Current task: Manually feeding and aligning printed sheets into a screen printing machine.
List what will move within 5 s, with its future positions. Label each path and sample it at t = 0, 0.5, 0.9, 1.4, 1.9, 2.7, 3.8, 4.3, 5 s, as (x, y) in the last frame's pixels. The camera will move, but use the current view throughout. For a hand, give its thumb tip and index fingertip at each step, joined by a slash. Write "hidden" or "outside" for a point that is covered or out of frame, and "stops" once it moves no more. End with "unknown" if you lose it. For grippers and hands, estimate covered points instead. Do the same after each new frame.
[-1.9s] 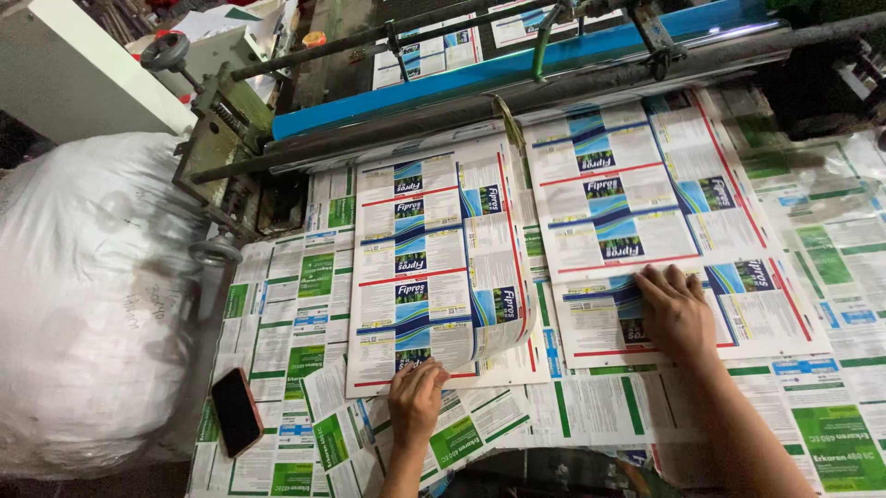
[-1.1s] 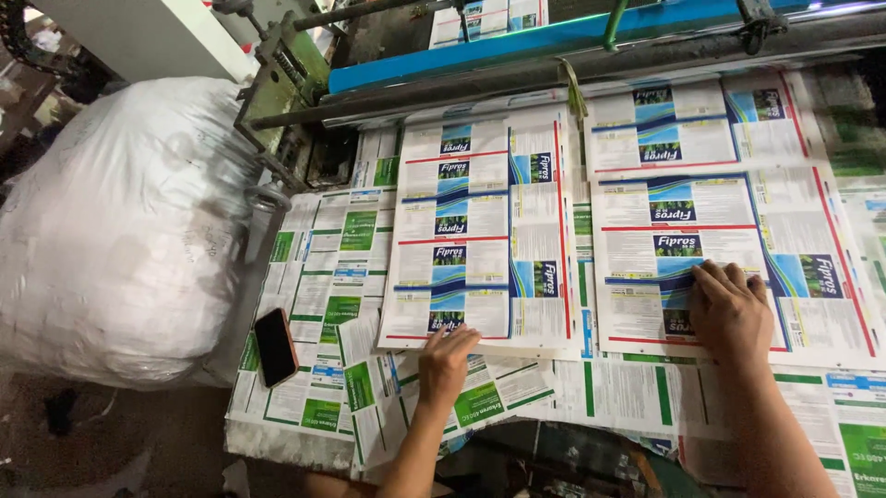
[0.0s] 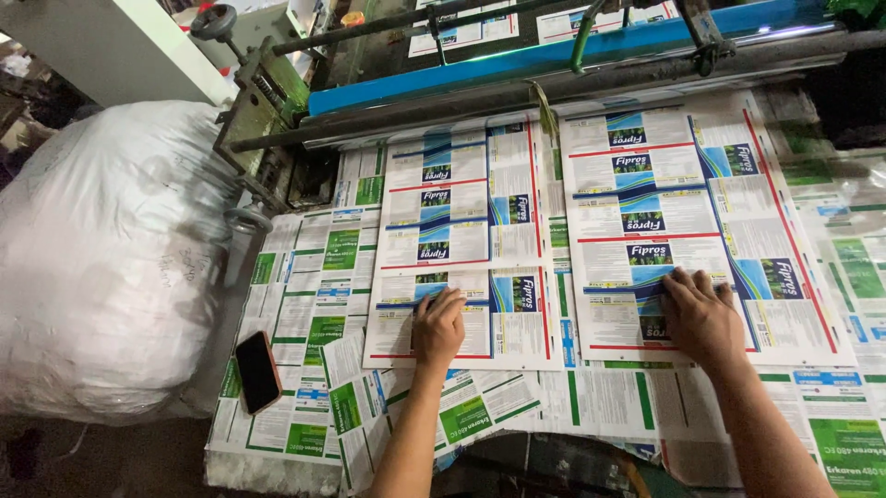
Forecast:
printed Fipros sheet: (460, 177) (490, 34) stops
printed Fipros sheet: (464, 311) (464, 311) (464, 311) (464, 311) (486, 239) (485, 234) (470, 240) (468, 209) (492, 18)
printed Fipros sheet: (685, 228) (690, 232) (688, 229) (698, 217) (682, 217) (678, 169) outside stops
left hand: (456, 304)/(462, 299) (457, 305)/(463, 299) (485, 356)/(473, 324) (480, 365)/(474, 341) (475, 357)/(474, 343) (469, 347)/(463, 348) (455, 342)/(468, 335) (456, 302)/(465, 294) (486, 374)/(480, 328)
right hand: (665, 303)/(669, 278) (662, 361)/(661, 315) (672, 352)/(656, 329) (715, 330)/(692, 315) (687, 340)/(664, 322) (675, 299)/(665, 277) (673, 291)/(669, 282) (671, 294)/(670, 279) (647, 313)/(658, 279)

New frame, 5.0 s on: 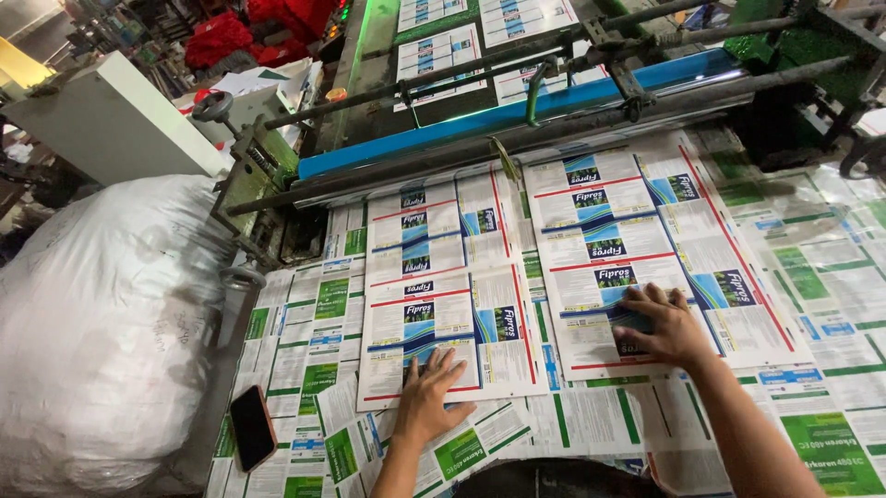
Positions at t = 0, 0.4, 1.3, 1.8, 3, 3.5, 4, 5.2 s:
printed Fipros sheet: (450, 332) (440, 317) (446, 288) (446, 288) (446, 288) (439, 288) (435, 287) (438, 103)
printed Fipros sheet: (651, 256) (645, 267) (651, 236) (641, 257) (630, 209) (559, 61) stops
left hand: (474, 407)/(464, 362) (463, 389)/(461, 371) (462, 391)/(458, 367) (469, 396)/(459, 368) (470, 399)/(458, 375) (439, 373)/(440, 375) (424, 398)/(439, 392) (461, 395)/(458, 367)
right hand: (618, 334)/(624, 301) (645, 383)/(634, 358) (670, 344)/(664, 339) (689, 386)/(662, 372) (647, 313)/(628, 299) (641, 307)/(638, 283) (642, 301)/(640, 294) (648, 304)/(642, 293)

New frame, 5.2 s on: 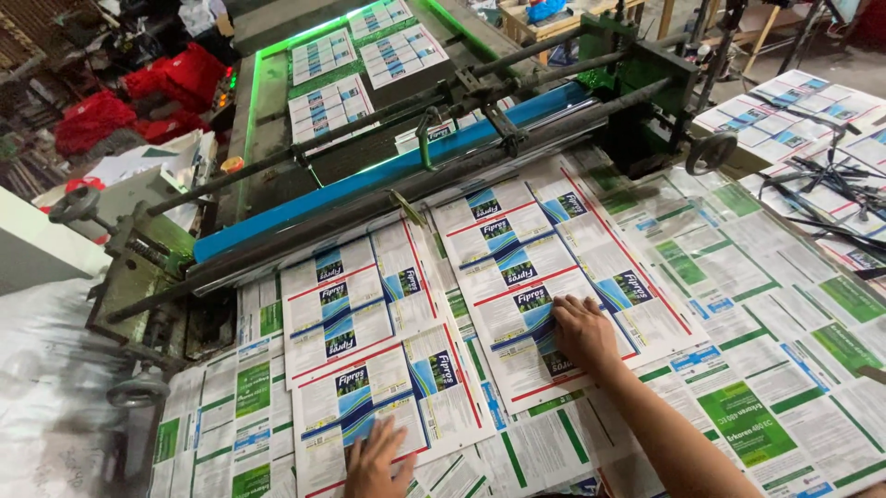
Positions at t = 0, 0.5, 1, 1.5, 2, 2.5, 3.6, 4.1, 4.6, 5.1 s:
printed Fipros sheet: (388, 408) (388, 408) (366, 366) (371, 352) (371, 352) (371, 352) (364, 347) (357, 329) (355, 313) (322, 169)
printed Fipros sheet: (561, 277) (558, 274) (547, 272) (533, 271) (534, 261) (523, 236) (402, 134) stops
left hand: (409, 456)/(402, 426) (413, 463)/(404, 433) (401, 458)/(400, 445) (403, 452)/(396, 448) (406, 464)/(399, 456) (408, 470)/(402, 458) (369, 470)/(379, 455) (361, 436)/(372, 421) (385, 417)/(382, 405) (397, 476)/(391, 447)
right hand: (561, 319)/(554, 310) (574, 396)/(558, 344) (590, 365)/(569, 357) (591, 384)/(566, 365) (568, 357)/(551, 338) (574, 345)/(541, 320) (559, 350)/(535, 325) (564, 353)/(541, 328) (559, 364)/(544, 335) (570, 384)/(559, 354)

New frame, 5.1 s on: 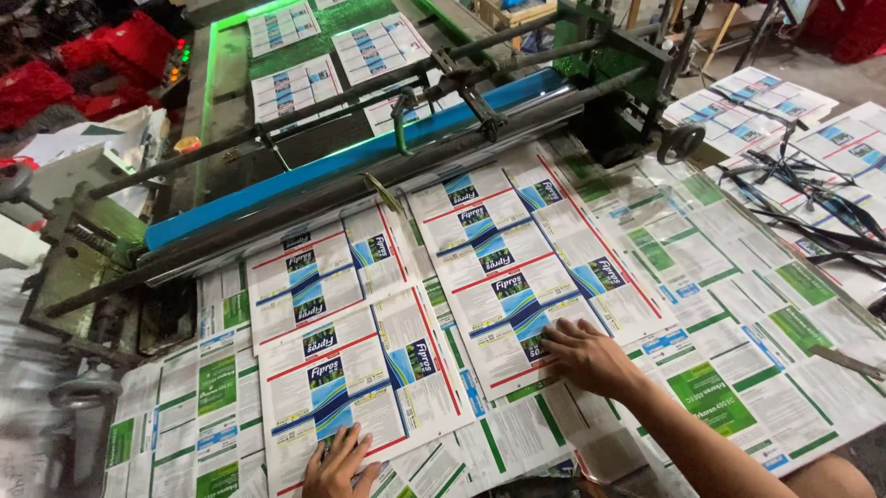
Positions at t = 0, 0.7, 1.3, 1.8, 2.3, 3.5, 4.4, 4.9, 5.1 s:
printed Fipros sheet: (363, 385) (342, 371) (316, 360) (262, 384) (262, 378) (246, 380) (203, 187) stops
printed Fipros sheet: (540, 270) (536, 262) (524, 271) (507, 257) (501, 236) (391, 119) stops
left hand: (376, 467)/(369, 438) (372, 455)/(371, 436) (363, 459)/(359, 450) (364, 461)/(360, 454) (362, 466)/(359, 460) (352, 441)/(352, 433) (388, 476)/(373, 435) (378, 466)/(369, 443) (373, 465)/(369, 444)
right hand: (548, 370)/(537, 341) (550, 364)/(544, 349) (576, 374)/(543, 360) (557, 356)/(533, 336) (537, 329)/(517, 305) (527, 320)/(525, 305) (525, 325)/(530, 318) (557, 385)/(539, 349) (555, 372)/(539, 355)

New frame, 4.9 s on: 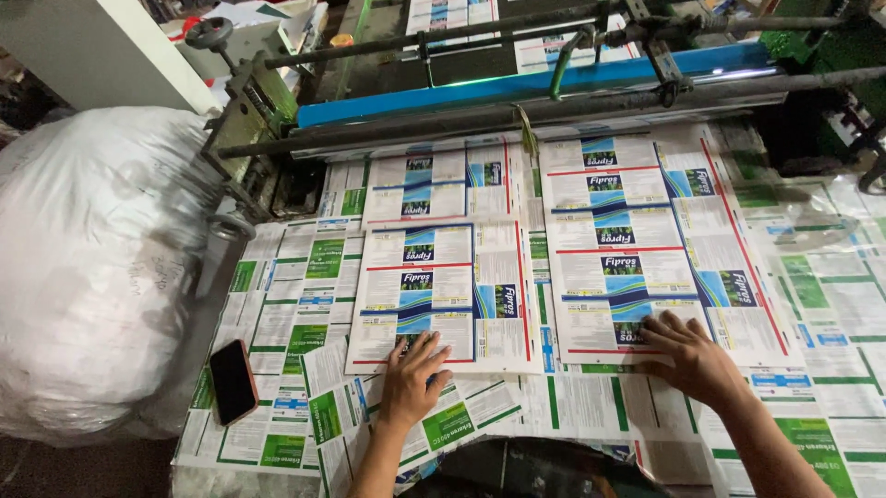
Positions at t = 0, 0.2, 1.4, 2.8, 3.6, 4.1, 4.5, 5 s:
printed Fipros sheet: (440, 290) (440, 290) (440, 290) (461, 220) (456, 212) (452, 193) (501, 30) (501, 30)
printed Fipros sheet: (658, 249) (652, 248) (674, 226) outside stops
printed Fipros sheet: hidden hidden hidden (677, 221) (677, 221) (677, 221) (677, 221) (752, 211)
left hand: (451, 370)/(448, 349) (447, 368)/(447, 349) (444, 361)/(441, 353) (418, 337)/(426, 338) (429, 330)/(436, 326) (440, 306)/(441, 296) (463, 383)/(456, 344) (455, 366)/(450, 344)
right hand: (644, 369)/(638, 328) (647, 356)/(636, 335) (653, 348)/(641, 324) (639, 296)/(640, 283) (640, 298)/(641, 285) (639, 301)/(638, 286) (636, 303)/(639, 279) (627, 361)/(621, 311)

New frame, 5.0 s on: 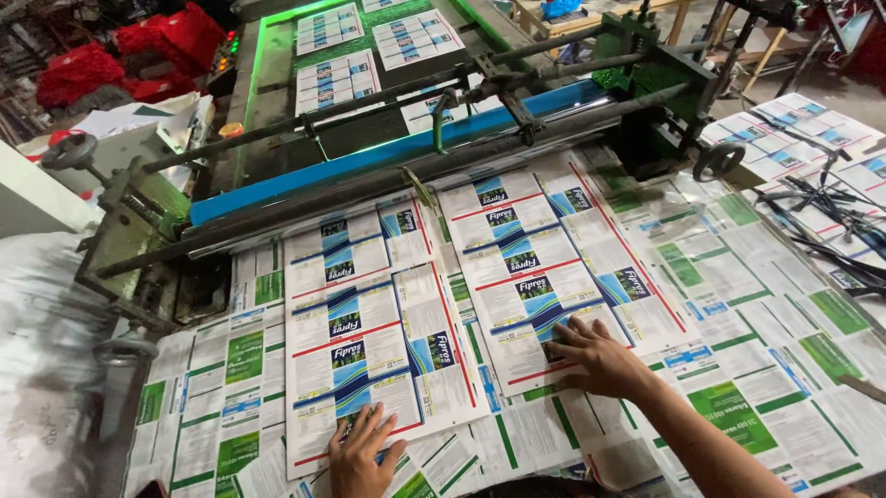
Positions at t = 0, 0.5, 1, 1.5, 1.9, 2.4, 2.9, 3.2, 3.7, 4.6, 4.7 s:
printed Fipros sheet: (381, 362) (381, 362) (381, 362) (381, 362) (381, 362) (381, 362) (381, 362) (381, 362) (399, 316) (378, 315) (370, 313)
printed Fipros sheet: (565, 270) (566, 266) (564, 267) (558, 261) (560, 263) (559, 258) (550, 259) (546, 250) (539, 223) (507, 191) (507, 191)
left hand: (403, 441)/(394, 417) (400, 439)/(394, 419) (400, 443)/(394, 422) (399, 441)/(394, 420) (401, 440)/(396, 420) (397, 440)/(394, 417) (399, 439)/(394, 420) (400, 438)/(395, 420) (384, 430)/(386, 425) (370, 432)/(381, 418) (365, 429)/(376, 414)
right hand: (560, 388)/(543, 340) (558, 386)/(546, 344) (567, 376)/(562, 356) (556, 369)/(550, 350) (572, 367)/(554, 348) (584, 364)/(570, 355) (574, 371)/(552, 349) (557, 348)/(540, 324) (552, 319)/(546, 299) (551, 323)/(549, 311) (550, 323)/(548, 310)

